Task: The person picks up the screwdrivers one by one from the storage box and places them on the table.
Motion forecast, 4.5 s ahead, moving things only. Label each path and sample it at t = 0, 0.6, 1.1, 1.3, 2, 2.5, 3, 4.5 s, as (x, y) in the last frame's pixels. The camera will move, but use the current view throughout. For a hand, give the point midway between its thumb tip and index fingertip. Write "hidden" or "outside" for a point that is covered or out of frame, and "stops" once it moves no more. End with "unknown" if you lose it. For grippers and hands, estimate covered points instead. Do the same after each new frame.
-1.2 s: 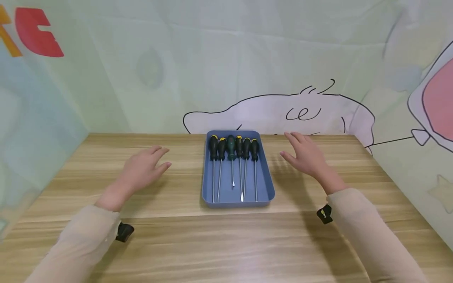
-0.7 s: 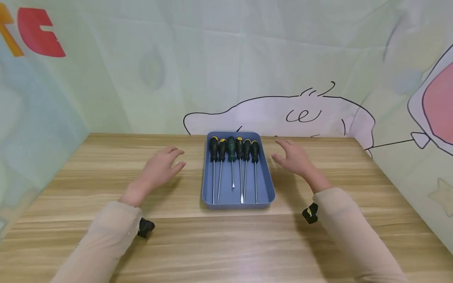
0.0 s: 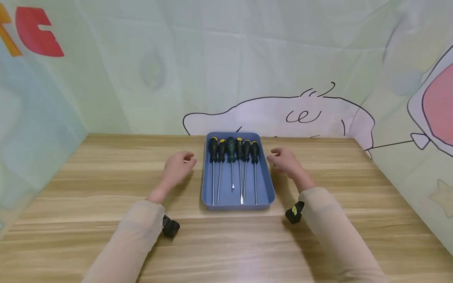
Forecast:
blue plastic storage tray: (237, 171) (237, 170) (237, 170) (237, 171) (236, 176) (236, 183) (235, 187) (235, 191)
left hand: (187, 156) (198, 162) (198, 165) (197, 166) (196, 171) (195, 177) stops
right hand: (260, 154) (254, 159) (254, 159) (254, 160) (254, 167) (255, 172) (255, 176) (254, 179)

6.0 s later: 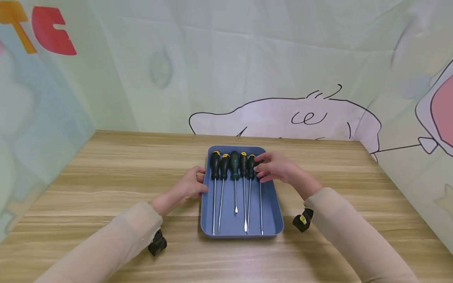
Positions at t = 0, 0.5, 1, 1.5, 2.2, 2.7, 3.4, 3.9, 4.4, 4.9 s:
short green-handled screwdriver: (235, 179) (235, 179) (235, 179) (235, 179) (234, 179) (235, 180) (238, 180) (239, 178) (240, 172) (244, 165)
right hand: (246, 164) (236, 166) (231, 167) (226, 173) (223, 172) (223, 175) (227, 173) (228, 172) (230, 166) (235, 157)

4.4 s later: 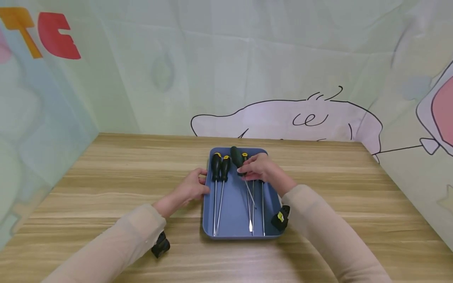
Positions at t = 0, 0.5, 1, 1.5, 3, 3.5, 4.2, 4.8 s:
short green-handled screwdriver: (242, 174) (246, 167) (254, 161) (261, 159) (285, 163) (291, 166) (292, 172) (289, 178)
right hand: (232, 167) (237, 159) (244, 155) (251, 153) (274, 158) (280, 161) (280, 167) (277, 172)

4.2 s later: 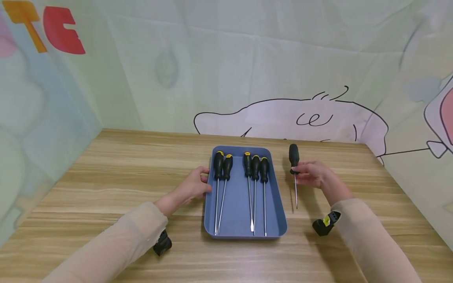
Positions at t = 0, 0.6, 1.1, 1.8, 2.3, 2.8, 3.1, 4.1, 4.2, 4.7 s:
short green-handled screwdriver: (294, 172) (291, 178) (290, 179) stops
right hand: (283, 167) (279, 172) (278, 172) (277, 173) (278, 171) (279, 168) (279, 165) (271, 158) (270, 157) (265, 155)

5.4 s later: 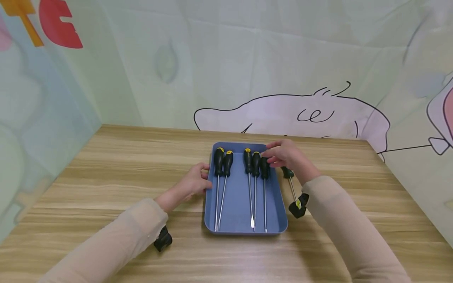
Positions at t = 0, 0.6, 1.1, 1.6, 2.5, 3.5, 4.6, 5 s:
right hand: (255, 151) (245, 151) (237, 152) (231, 156) (223, 161) (220, 161) (223, 160) (223, 158)

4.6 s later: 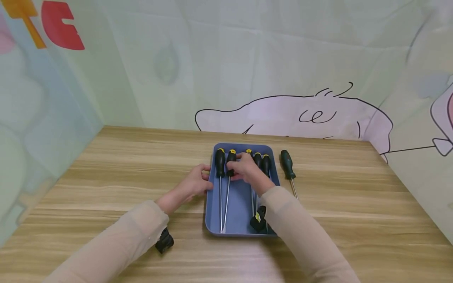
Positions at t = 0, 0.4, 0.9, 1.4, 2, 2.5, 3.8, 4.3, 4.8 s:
long black and yellow screwdriver: (229, 182) (231, 181) (235, 180) (239, 178) (246, 175) (254, 173) (274, 172) (280, 173) (286, 174)
right hand: (224, 161) (225, 159) (228, 156) (231, 155) (238, 152) (245, 150) (263, 150) (269, 151) (274, 152)

